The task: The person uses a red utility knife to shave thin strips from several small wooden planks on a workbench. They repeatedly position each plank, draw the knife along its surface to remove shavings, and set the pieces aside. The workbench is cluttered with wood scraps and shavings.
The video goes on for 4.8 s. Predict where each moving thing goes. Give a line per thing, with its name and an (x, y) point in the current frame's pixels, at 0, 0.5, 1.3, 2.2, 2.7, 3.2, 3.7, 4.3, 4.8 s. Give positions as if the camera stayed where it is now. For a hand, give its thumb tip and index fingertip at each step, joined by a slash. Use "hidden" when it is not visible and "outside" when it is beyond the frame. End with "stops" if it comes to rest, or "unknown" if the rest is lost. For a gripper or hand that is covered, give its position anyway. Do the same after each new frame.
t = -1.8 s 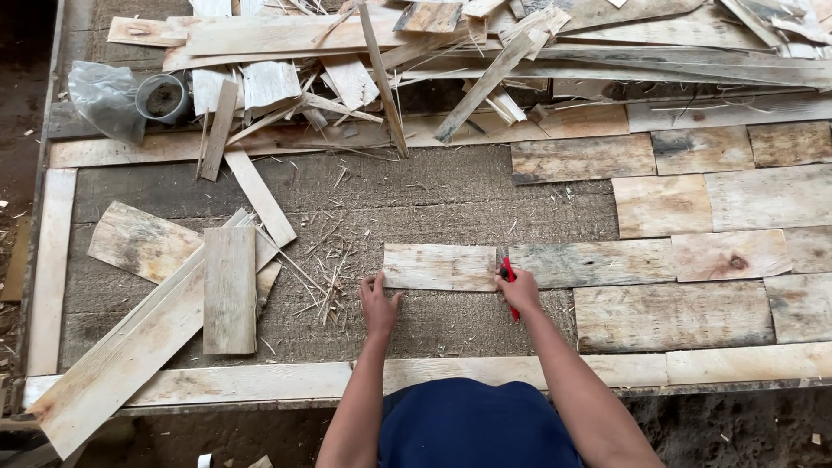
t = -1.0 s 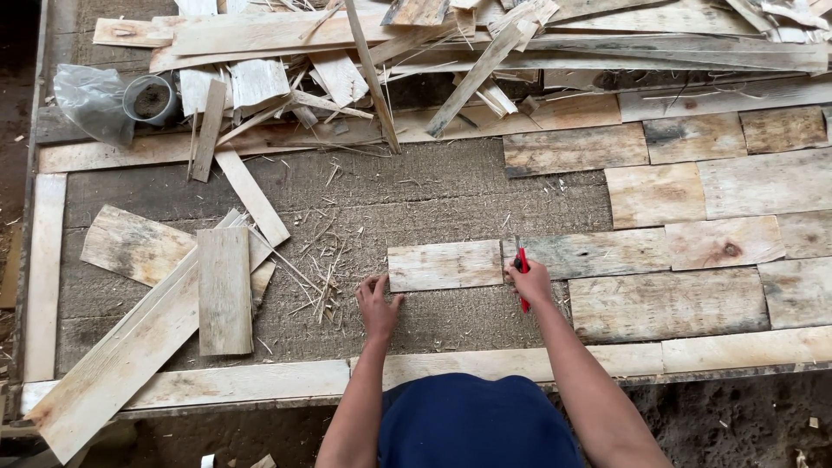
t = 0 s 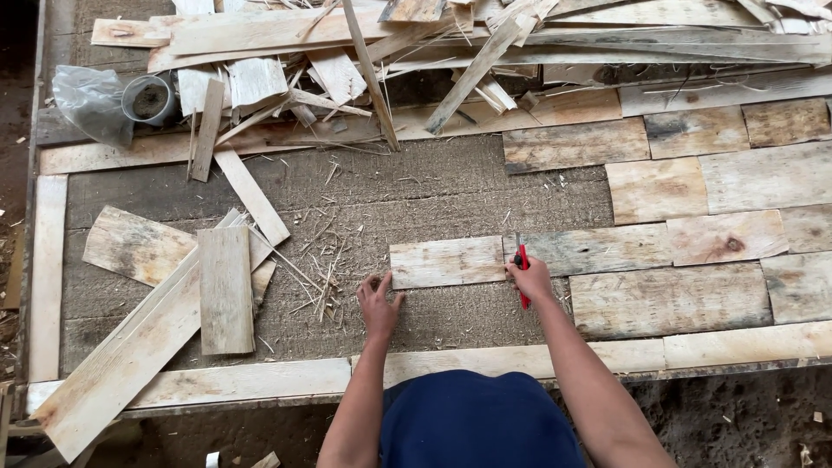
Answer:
red utility knife: (523, 270) (524, 271) (521, 270) (524, 262) (501, 274) (477, 286) (461, 319) (476, 325) (500, 299)
wide pale plank with brown edge: (226, 290) (226, 290) (226, 290) (226, 290) (225, 288) (254, 264) (406, 284) (422, 296) (476, 255)
left hand: (404, 295)/(391, 274) (404, 296)/(391, 274) (404, 297)/(389, 274) (283, 281)/(265, 277) (250, 319)/(230, 301) (235, 311)/(229, 298) (373, 331)/(375, 317) (400, 344)/(395, 342) (364, 317)/(367, 303)
right hand: (507, 267)/(509, 263) (508, 267)/(510, 262) (504, 272)/(508, 262) (506, 258)/(510, 256) (483, 270)/(487, 266) (460, 283)/(462, 279) (436, 322)/(442, 313) (452, 326)/(458, 319) (485, 288)/(491, 290)

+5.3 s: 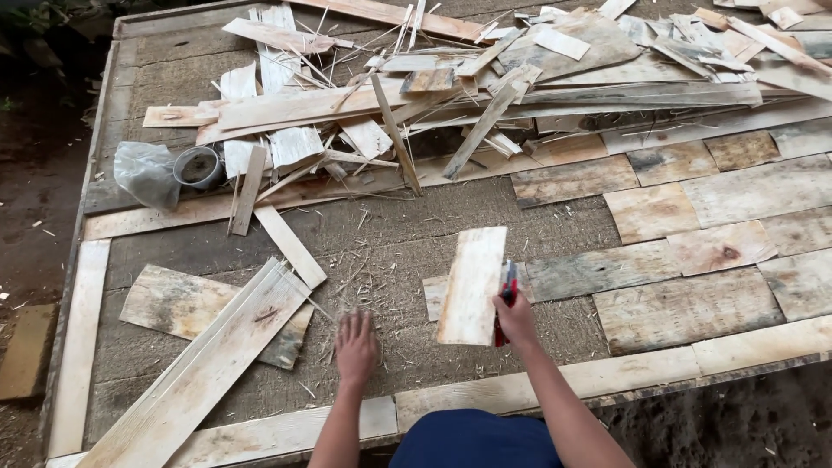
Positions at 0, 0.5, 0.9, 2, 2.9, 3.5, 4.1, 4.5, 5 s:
red utility knife: (507, 299) (439, 301) (425, 334) (438, 328) (438, 318) (426, 295) (428, 323) (433, 320) (431, 309)
wide pale plank with brown edge: (472, 286) (398, 287) (391, 314) (391, 317) (391, 310) (372, 291) (391, 322) (395, 325) (394, 310)
narrow pale wooden strip: (291, 247) (291, 247) (291, 247) (291, 247) (291, 247) (291, 247) (291, 247) (288, 242) (291, 230)
left hand: (374, 332)/(370, 311) (335, 316)/(339, 308) (388, 298)/(397, 303) (381, 334)/(366, 321) (360, 332)/(367, 317) (345, 280)/(345, 281) (343, 298)/(336, 297) (328, 267)/(299, 261) (311, 273)/(290, 260)
right hand: (489, 301)/(496, 301) (422, 301)/(425, 300) (408, 327)/(410, 325) (423, 337)/(427, 328) (419, 325)/(425, 316) (404, 301)/(410, 291) (410, 334)/(416, 324) (413, 329)/(420, 320) (414, 316)/(421, 309)

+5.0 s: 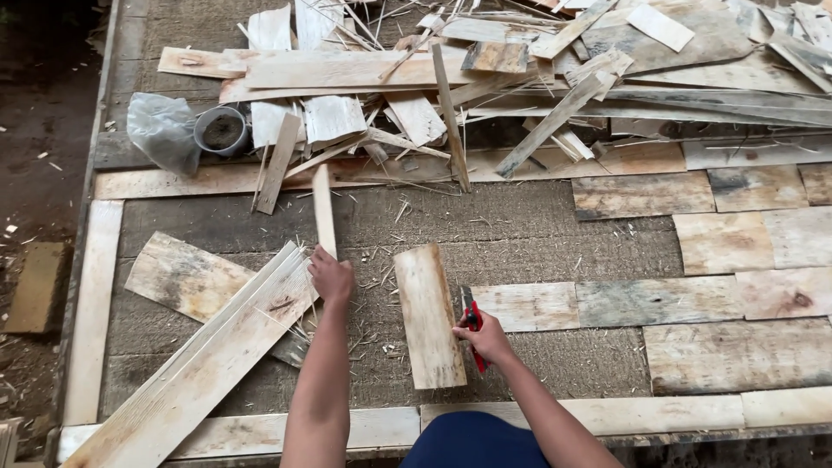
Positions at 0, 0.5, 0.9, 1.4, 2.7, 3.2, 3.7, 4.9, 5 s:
red utility knife: (473, 326) (447, 336) (449, 381) (488, 374) (458, 338) (449, 335) (457, 334) (448, 343) (448, 343)
wide pale plank with brown edge: (429, 317) (415, 306) (364, 310) (364, 310) (359, 307) (364, 313) stops
narrow pale wooden strip: (325, 217) (319, 240) (377, 340) (449, 336) (421, 290) (411, 300) (406, 301) stops
left hand: (343, 266)/(321, 250) (335, 294)/(330, 287) (394, 383)/(391, 372) (404, 391)/(395, 379) (381, 340)/(369, 281) (378, 343)/(373, 287) (404, 300)/(404, 296) (423, 326)/(409, 289) (423, 327)/(409, 290)
right hand: (454, 332)/(462, 324) (428, 336)/(436, 331) (420, 386)/(431, 379) (470, 382)/(473, 371) (442, 337)/(447, 328) (433, 342)/(438, 334) (436, 339)/(441, 328) (430, 347)/(434, 342) (432, 348)/(435, 342)

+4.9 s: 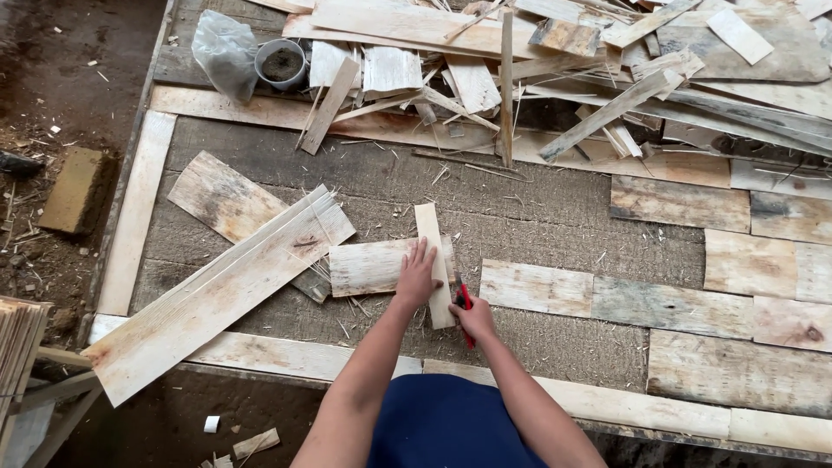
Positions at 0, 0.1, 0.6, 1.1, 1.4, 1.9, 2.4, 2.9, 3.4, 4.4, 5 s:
red utility knife: (464, 308) (464, 308) (463, 309) (468, 306) (470, 305) (470, 305) (470, 305) (471, 303) (469, 284) (447, 244) (454, 290)
right hand: (447, 308)/(451, 304) (447, 309)/(450, 305) (446, 310)/(450, 305) (449, 308)/(456, 303) (450, 308)/(457, 304) (450, 307)/(458, 304) (450, 309)/(458, 306) (451, 308)/(458, 304) (457, 287)/(459, 292) (437, 258)/(447, 259) (446, 303)/(461, 296)

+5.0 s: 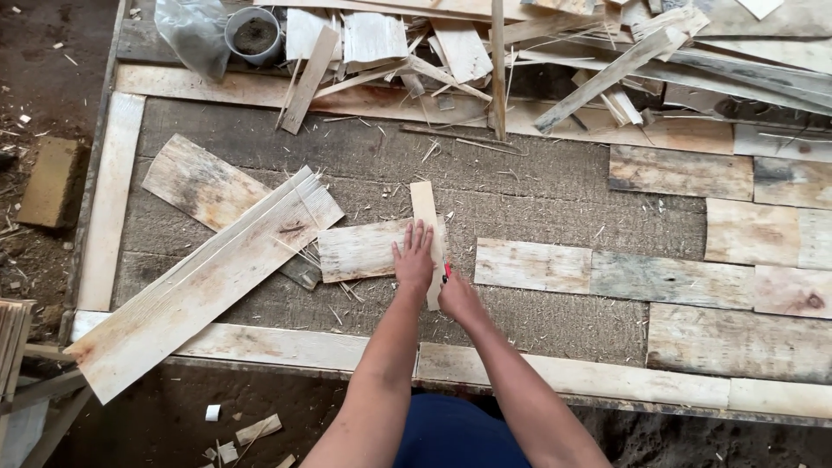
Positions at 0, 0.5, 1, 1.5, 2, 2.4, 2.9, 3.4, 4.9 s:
red utility knife: (446, 273) (457, 295) (449, 231) (436, 215) (441, 224) (451, 268) (457, 289) (448, 268) (443, 349)
narrow pale wooden strip: (428, 244) (436, 249) (433, 234) (423, 226) (431, 232) (437, 248) (439, 256) (430, 233) (376, 355)
left hand: (434, 267)/(431, 228) (434, 267)/(430, 232) (434, 267)/(430, 231) (431, 265)/(430, 231) (425, 259)/(432, 231) (434, 269)/(431, 232) (434, 269)/(430, 232) (409, 276)/(402, 222) (404, 292)/(402, 230)
right hand: (438, 287)/(454, 279) (438, 298)/(445, 305) (439, 247)/(448, 251) (426, 239)/(439, 242) (431, 242)/(442, 246) (435, 282)/(445, 286) (436, 287)/(442, 296) (424, 295)/(450, 278) (458, 270)/(456, 270)

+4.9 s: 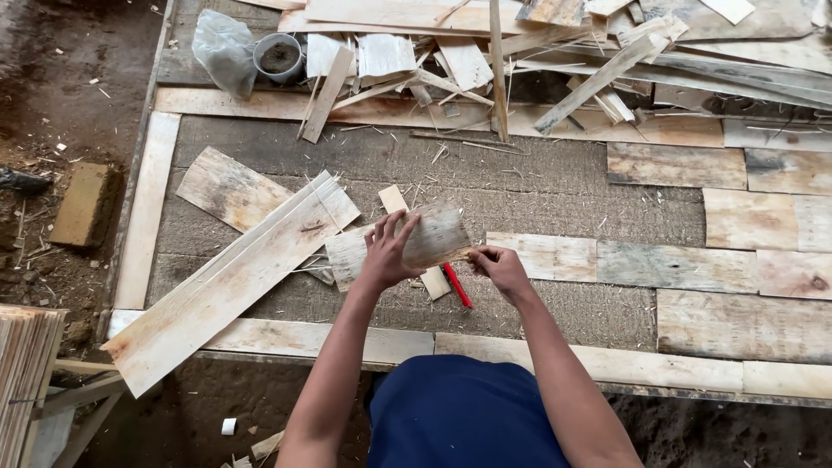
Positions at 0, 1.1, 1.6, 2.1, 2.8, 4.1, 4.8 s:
red utility knife: (456, 283) (456, 283) (456, 283) (456, 283) hidden (451, 273) (485, 217)
wide pale plank with brown edge: (398, 248) (408, 249) (407, 251) (411, 276) (411, 287) (359, 282) (407, 245)
left hand: (421, 275)/(417, 217) (430, 285)/(425, 222) (427, 286)/(428, 223) (453, 247)/(445, 230) (465, 247)/(449, 257) (399, 241)/(392, 247) (451, 227)/(450, 211)
right hand: (470, 251)/(468, 253) (477, 259)/(474, 262) (481, 256)/(477, 255) (468, 247)/(463, 264) (478, 235)/(475, 265) (445, 295)/(458, 286) (476, 241)/(478, 252)

